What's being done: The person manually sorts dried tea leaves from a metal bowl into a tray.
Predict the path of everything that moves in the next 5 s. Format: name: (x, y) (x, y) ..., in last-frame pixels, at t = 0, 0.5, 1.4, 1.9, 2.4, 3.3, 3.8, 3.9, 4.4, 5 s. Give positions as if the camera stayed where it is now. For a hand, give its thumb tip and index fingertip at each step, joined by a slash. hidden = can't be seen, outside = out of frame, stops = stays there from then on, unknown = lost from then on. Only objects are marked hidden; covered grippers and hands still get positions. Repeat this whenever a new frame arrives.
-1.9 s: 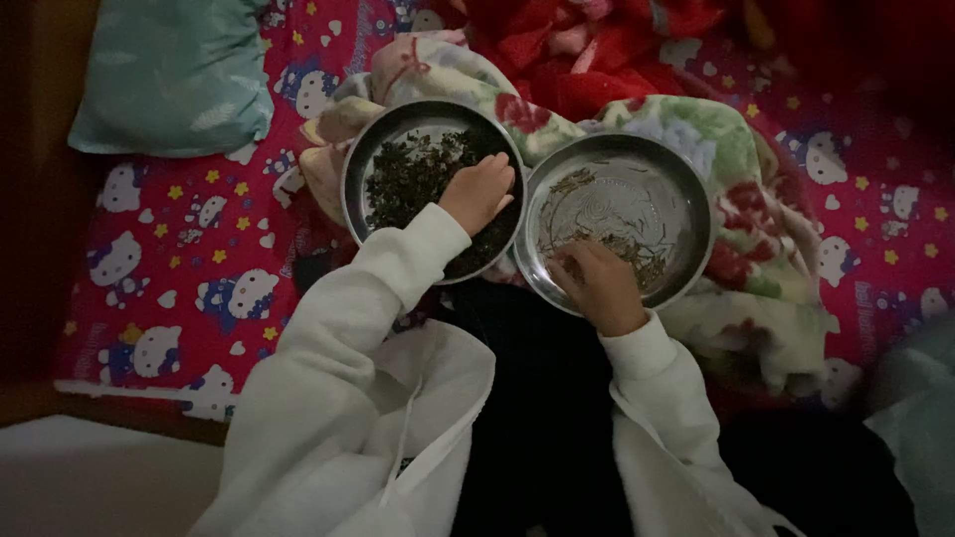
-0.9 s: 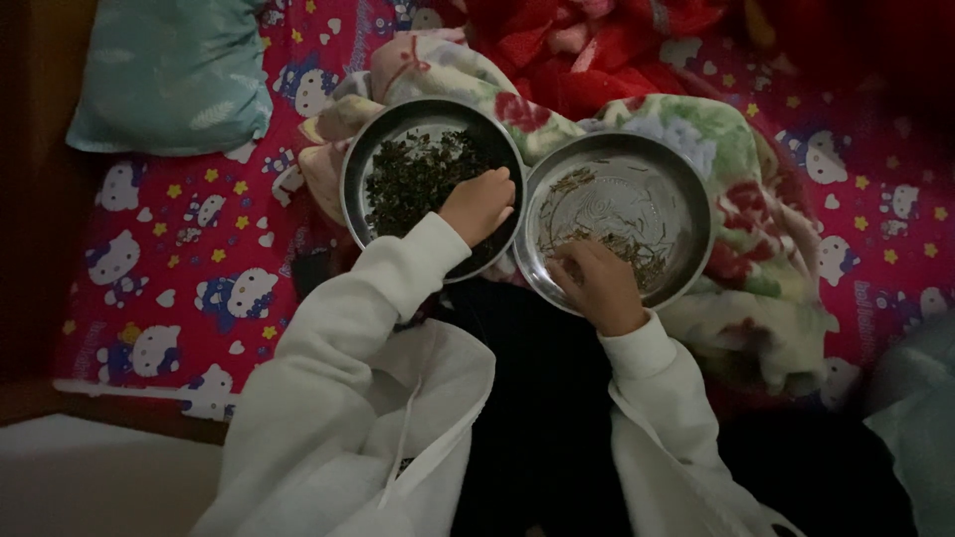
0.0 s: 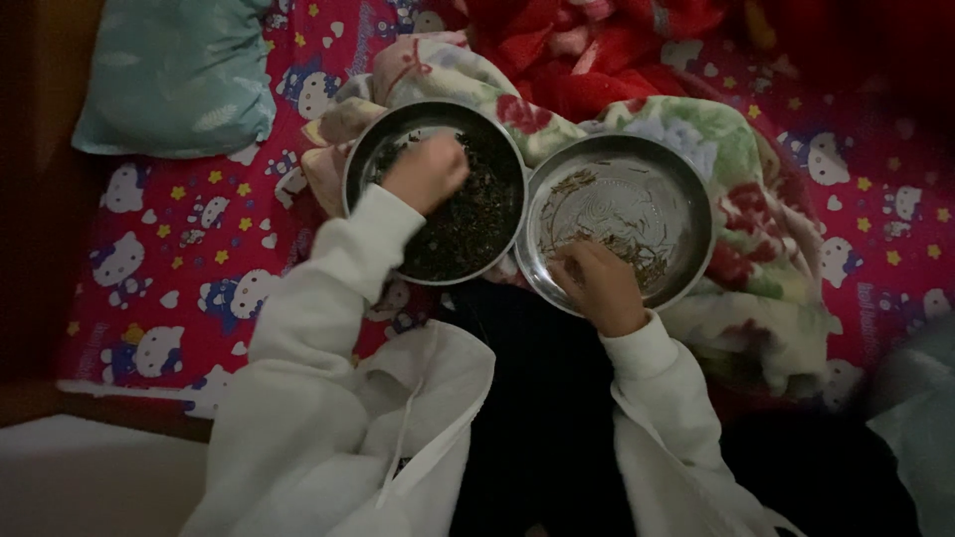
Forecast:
small dried tea stem: hidden hidden (414, 110) (444, 155) (542, 265) (552, 266) hidden hidden hidden hidden
left hand: (464, 166)/(454, 165) (417, 138)/(411, 134) (411, 137)/(412, 129) (444, 180)/(441, 172) (537, 280)/(537, 271) (545, 280)/(549, 263) (422, 155)/(411, 145) (421, 150)/(410, 142) (420, 145)/(414, 143) (415, 146)/(418, 137)
right hand: (552, 266)/(558, 255) (551, 265)/(558, 255) (552, 266)/(559, 255) (550, 267)/(555, 257) (541, 281)/(546, 272) (554, 279)/(554, 268) (574, 270)/(582, 261) stops

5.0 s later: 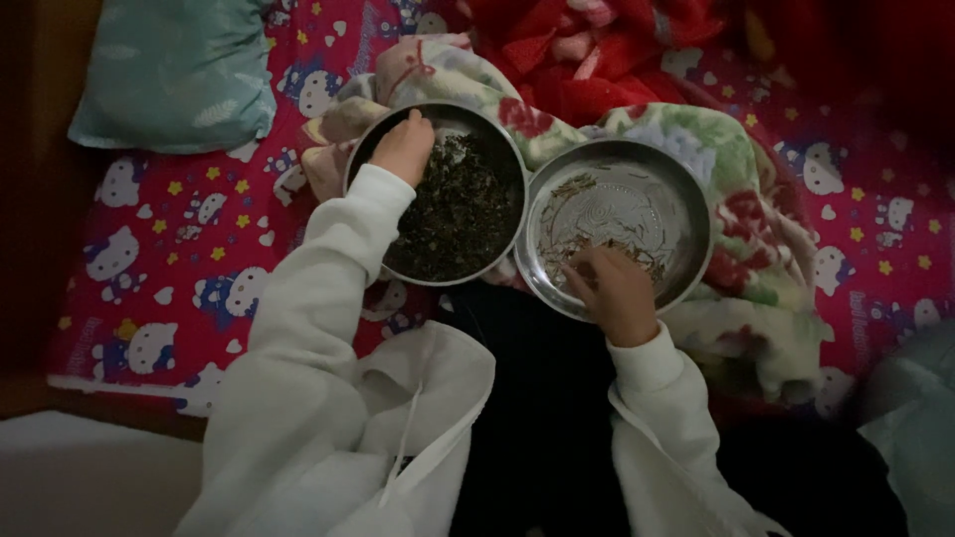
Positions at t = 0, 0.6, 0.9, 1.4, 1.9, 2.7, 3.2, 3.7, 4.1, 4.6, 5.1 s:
small dried tea stem: hidden (420, 132) (481, 207) (556, 267) hidden hidden hidden hidden hidden hidden hidden
small dried tea stem: hidden hidden hidden hidden hidden hidden hidden hidden (425, 147) (443, 160) (547, 267)
left hand: (413, 144)/(417, 135) (427, 150)/(418, 144) (479, 226)/(481, 216) (539, 283)/(549, 266) (490, 242)/(507, 225) (406, 141)/(407, 138) (402, 141)/(403, 137) (430, 173)/(423, 163) (438, 175)/(428, 173) (452, 191)/(446, 183) (533, 286)/(538, 265)
right hand: (565, 269)/(576, 263) (564, 270)/(574, 262) (554, 276)/(563, 267) (548, 280)/(553, 271) (561, 272)/(566, 264) (571, 268)/(581, 256) (573, 266)/(583, 258) (568, 267)/(577, 261) (567, 268)/(575, 260) (562, 270)/(571, 263) (549, 281)/(551, 271)

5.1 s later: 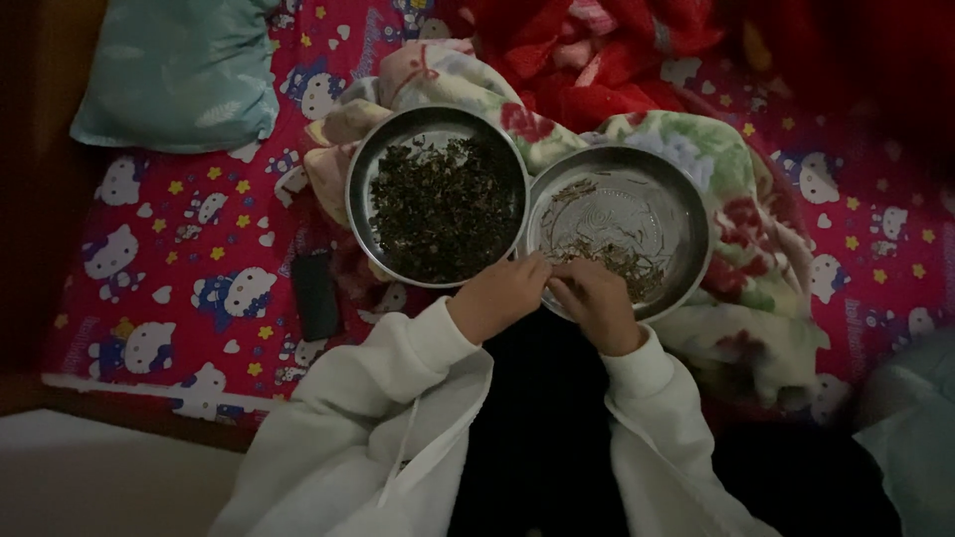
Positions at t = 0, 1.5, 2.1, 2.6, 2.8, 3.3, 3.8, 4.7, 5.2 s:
left hand: (535, 287)/(540, 267) (435, 168)/(428, 157) (428, 154)/(411, 155) (440, 185)/(427, 174) (432, 183)/(423, 176) (423, 169)/(418, 154) (432, 185)/(425, 177) (425, 197)/(420, 191) (424, 188)/(418, 186)
right hand: (551, 282)/(553, 272) (582, 264)/(586, 255) (578, 266)/(585, 258) stops

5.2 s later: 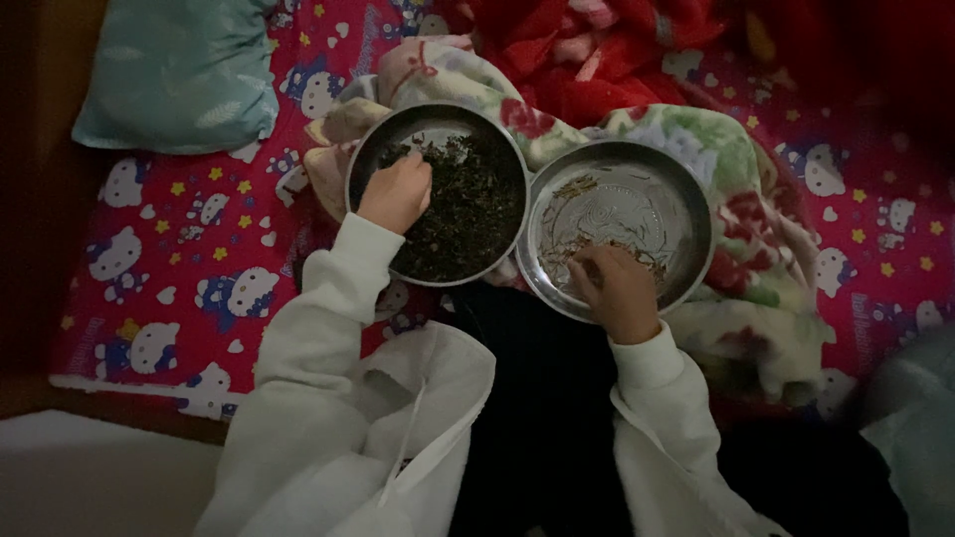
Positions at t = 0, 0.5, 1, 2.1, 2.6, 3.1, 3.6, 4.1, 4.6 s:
small dried tea stem: hidden hidden hidden (439, 194) (521, 245) (556, 269) hidden hidden hidden
left hand: (422, 186)/(416, 185) (444, 183)/(439, 176) (439, 177)/(439, 176) (448, 208)/(438, 215) (525, 264)/(518, 262) (551, 286)/(546, 276) (486, 245)/(473, 238) (420, 241)/(407, 224) (431, 238)/(420, 227)
right hand: (571, 265)/(579, 256) (571, 267)/(580, 256) (571, 265)/(580, 257) (570, 264)/(578, 260) (566, 272)/(572, 260) (556, 281)/(564, 274) (575, 269)/(583, 264) (584, 263)/(593, 263) (585, 269)/(602, 270)

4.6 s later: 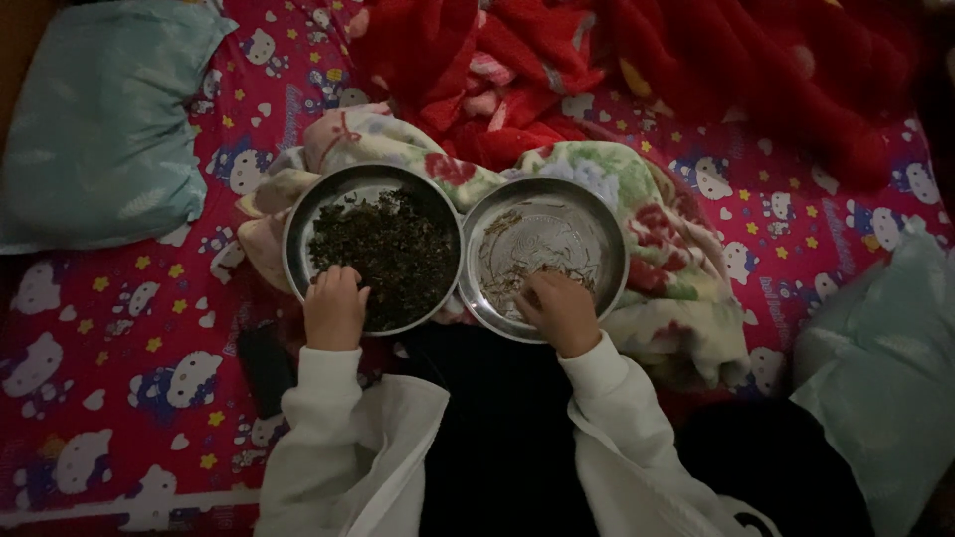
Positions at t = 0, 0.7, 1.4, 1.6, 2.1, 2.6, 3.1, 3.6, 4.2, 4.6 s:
left hand: (367, 291)/(354, 282) (350, 275)/(334, 264) (357, 273)/(347, 267) (355, 268)/(351, 263) (331, 254)/(326, 236) (338, 252)/(331, 247) (343, 251)/(336, 251) (331, 238)/(315, 221) (331, 236)/(317, 221) (330, 235)/(325, 236)

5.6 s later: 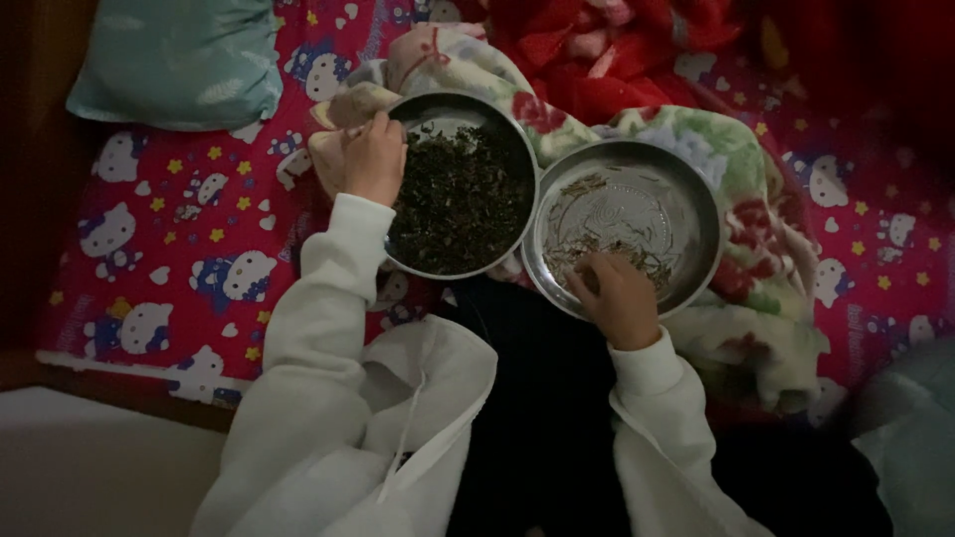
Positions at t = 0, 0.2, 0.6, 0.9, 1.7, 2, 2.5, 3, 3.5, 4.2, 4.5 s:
small dried tea stem: hidden hidden hidden hidden hidden hidden hidden hidden (403, 112) (530, 245) (552, 268)
left hand: (403, 145)/(396, 138) (398, 141)/(396, 140) (397, 143)/(394, 134) (394, 137)/(392, 133) (397, 138)/(397, 125) (407, 138)/(402, 127) (401, 127)/(401, 122) (400, 134)/(403, 125) (398, 138)/(399, 129) (520, 270)/(530, 256) (539, 283)/(553, 265)
right hand: (568, 273)/(581, 270) (568, 273)/(580, 268) (567, 274)/(580, 270) (567, 273)/(580, 270) (568, 273)/(578, 269) (568, 273)/(580, 268) (568, 275)/(581, 268) (569, 274)/(580, 268) (568, 274)/(580, 268) (556, 285)/(562, 272) (550, 287)/(557, 276)

